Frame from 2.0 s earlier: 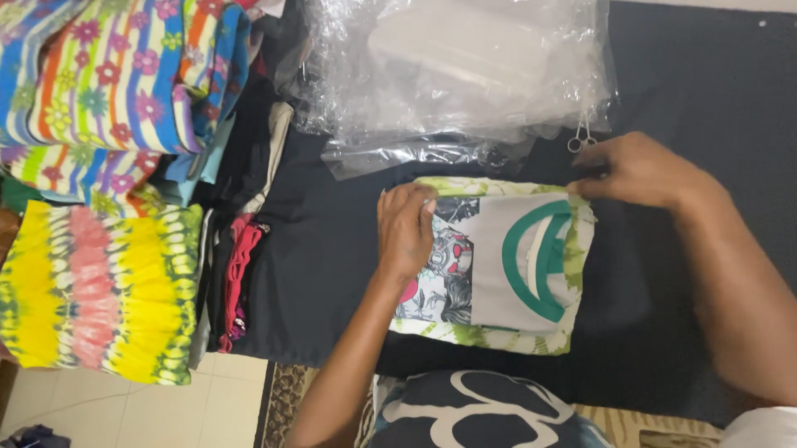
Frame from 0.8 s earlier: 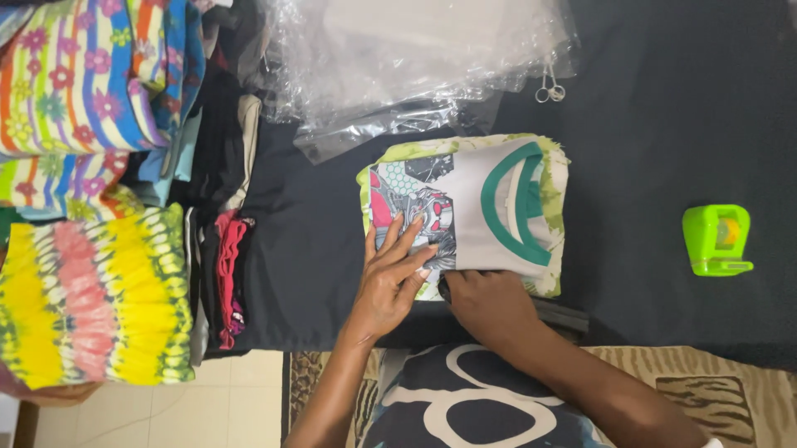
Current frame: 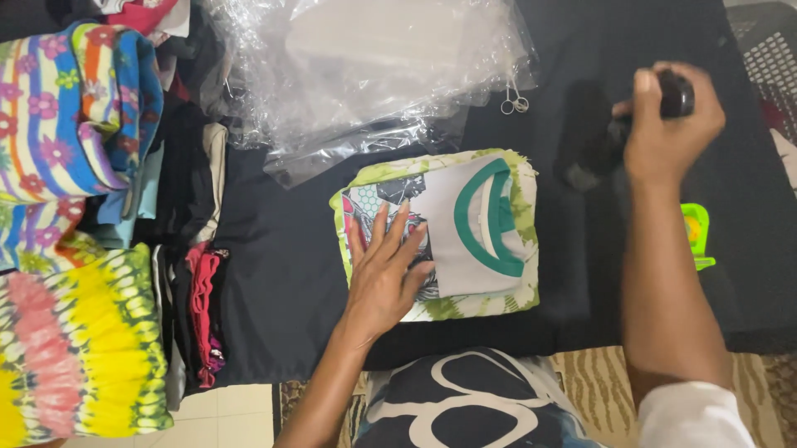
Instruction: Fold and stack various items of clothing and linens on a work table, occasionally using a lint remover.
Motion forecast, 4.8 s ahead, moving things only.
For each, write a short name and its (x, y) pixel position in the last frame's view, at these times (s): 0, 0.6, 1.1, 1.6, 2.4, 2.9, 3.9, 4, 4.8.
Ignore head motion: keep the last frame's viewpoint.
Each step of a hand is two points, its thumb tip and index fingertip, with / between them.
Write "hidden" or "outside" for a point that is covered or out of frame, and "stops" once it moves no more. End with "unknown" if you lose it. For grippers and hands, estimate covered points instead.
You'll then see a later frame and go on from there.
black spray bottle: (616, 139) (603, 121) (589, 139) stops
stack of folded shirts, grey and green tie-dye: (438, 236) (438, 236) (438, 236) (430, 251) (430, 247) (423, 232) (269, 176) stops
left hand: (432, 267)/(426, 227) (458, 270)/(432, 215) (419, 238)/(404, 200) (346, 232)/(314, 221) (337, 242)/(353, 232) (331, 233)/(345, 228) outside outside outside
right hand: (639, 80)/(652, 74) (612, 71)/(673, 38) (419, 241)/(432, 193) (478, 233)/(524, 184) (492, 236)/(486, 225) (490, 207)/(492, 195) outside outside outside

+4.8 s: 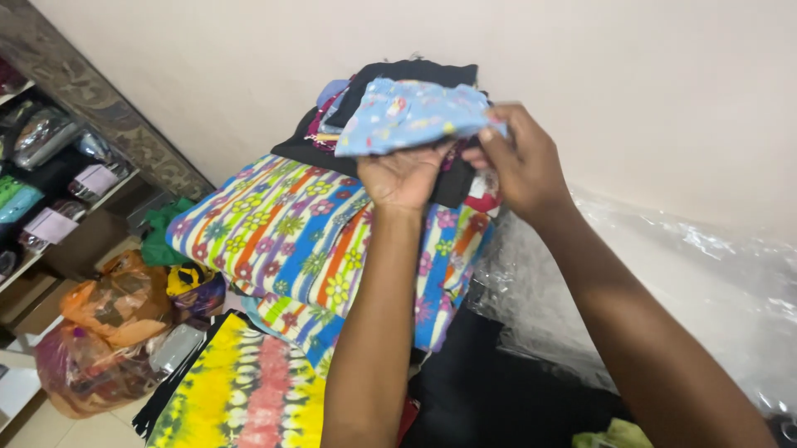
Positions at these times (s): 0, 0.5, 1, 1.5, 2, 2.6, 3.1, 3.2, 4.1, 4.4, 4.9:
light blue cartoon-print shorts: (417, 116) (508, 277) outside outside outside outside outside outside outside outside outside
left hand: (359, 135)/(398, 101) (434, 252)/(486, 235) outside outside/(573, 427) outside outside outside outside outside outside outside
right hand: (485, 132)/(482, 118) (633, 312)/(588, 297) outside outside outside outside outside outside outside outside outside

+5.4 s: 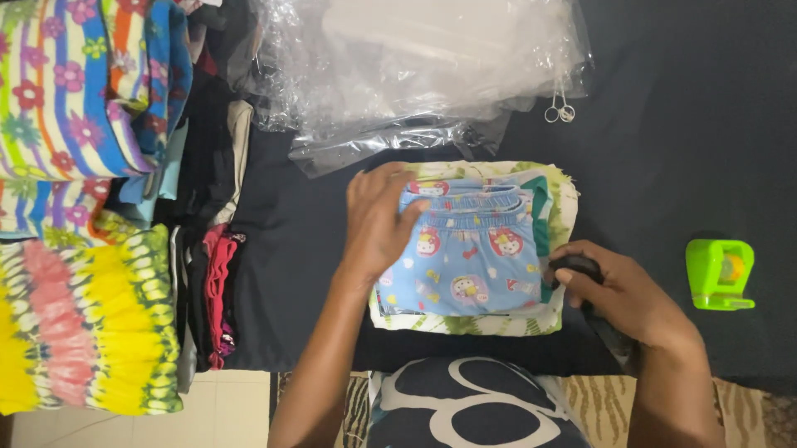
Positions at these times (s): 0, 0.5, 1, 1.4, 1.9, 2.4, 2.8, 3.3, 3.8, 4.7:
black spray bottle: (600, 311) (562, 307) (505, 349) (532, 358) (556, 371) (565, 360) (713, 232) (696, 175) (713, 184) (713, 184)
left hand: (428, 205)/(415, 178) (384, 228)/(367, 228) (413, 226)/(393, 232) (416, 241)/(396, 202) (400, 288)/(402, 236) (399, 285)/(408, 258) (402, 275)/(411, 258) (407, 248)/(401, 222) (468, 252)/(465, 206) (456, 247)/(432, 196)
right hand: (563, 278)/(550, 263) (533, 295)/(526, 260) (383, 326)/(386, 285) (409, 347)/(411, 307) (443, 351)/(445, 316) (522, 331)/(521, 298) (766, 189)/outside (752, 149)/(796, 124) (777, 186)/outside (498, 251)/(521, 195)

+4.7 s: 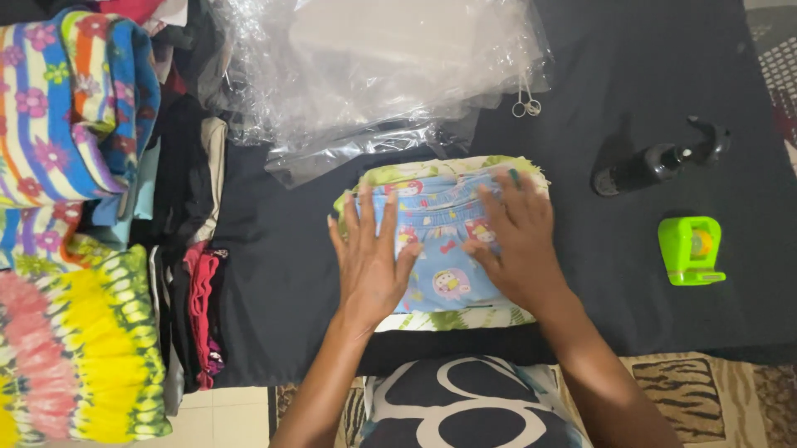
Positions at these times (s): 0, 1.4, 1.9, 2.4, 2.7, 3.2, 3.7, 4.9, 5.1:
stack of folded shirts, grey and green tie-dye: (442, 246) (427, 238) (435, 263) stops
folded black shorts: hidden outside outside outside outside outside (163, 65) (428, 252) (435, 249)
left hand: (420, 245)/(392, 197) (319, 248)/(311, 236) outside outside outside outside (20, 72)/(51, 35) (331, 265)/(304, 220) (396, 250)/(391, 208)
right hand: (461, 246)/(479, 189) (522, 199)/(524, 181) (88, 30)/(105, 13) outside outside outside (271, 96)/outside (506, 276)/(512, 222) (445, 261)/(452, 213)

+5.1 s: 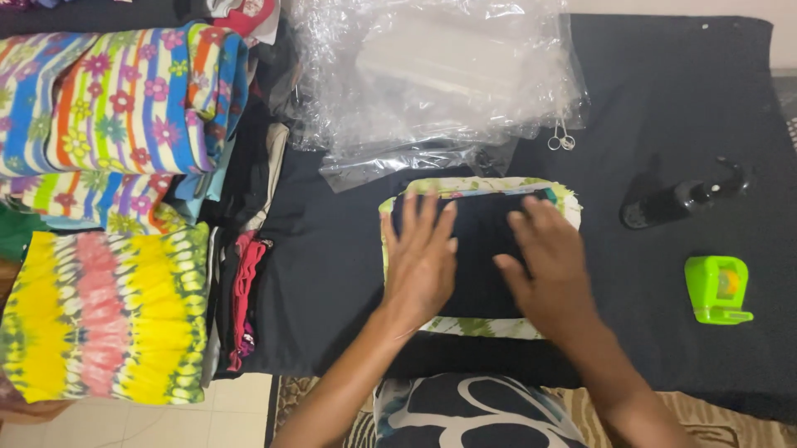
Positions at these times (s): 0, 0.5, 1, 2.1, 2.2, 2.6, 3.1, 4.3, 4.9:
black spray bottle: (675, 200) (675, 200) (680, 198) (494, 193) (519, 192) (583, 231) (587, 289) (508, 350) (495, 301)
folded black shorts: (473, 255) (473, 255) (473, 255) (477, 267) (479, 267) (493, 262) (488, 248) (488, 248) (486, 241)
left hand: (452, 245)/(452, 207) (482, 232)/(468, 190) (496, 228)/(494, 196) (480, 253)/(483, 245) (484, 256)/(483, 247) (496, 237)/(491, 225) (533, 231)/(561, 211) (467, 303)/(470, 267) (472, 277)/(477, 270)
right hand: (498, 258)/(510, 214) (528, 247)/(549, 203) (696, 180)/(760, 154) (488, 211)/(481, 197) (507, 202)/(503, 195) (568, 237)/(566, 231) (573, 288)/(561, 275) (488, 350)/(493, 320) (484, 300)/(497, 281)

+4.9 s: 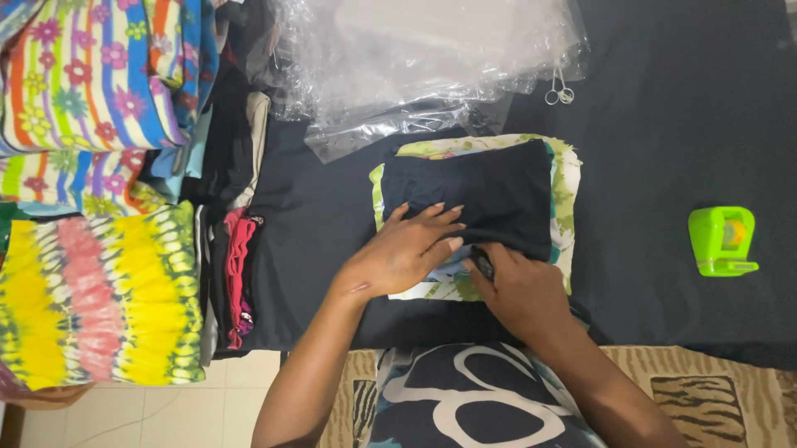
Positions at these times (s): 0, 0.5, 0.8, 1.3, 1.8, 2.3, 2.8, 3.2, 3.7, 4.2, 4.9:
black spray bottle: (488, 268) (553, 261) (696, 226) (726, 214) (710, 221) (710, 221) (710, 221) (710, 221) (710, 221) (710, 221) hidden
stack of folded shirts, grey and green tie-dye: (476, 221) (476, 221) (476, 221) (476, 221) (476, 221) (476, 221) (465, 232) (473, 228) (468, 227) stops
folded black shorts: (471, 203) (477, 214) (477, 214) (477, 214) (477, 214) (477, 214) (459, 225) (469, 219) (464, 204) (454, 212) (457, 212)
left hand: (454, 240)/(462, 233) (467, 283)/(468, 247) (493, 268)/(490, 221) (537, 244)/(521, 182) (504, 231)/(491, 174) (473, 212)/(456, 166) (363, 204)/(338, 196) (398, 217)/(380, 208) (390, 207)/(380, 210) (383, 214)/(370, 212) (432, 202)/(404, 155)
right hand: (472, 264)/(486, 245) (536, 255)/(550, 243) (770, 176)/(782, 165) outside unknown

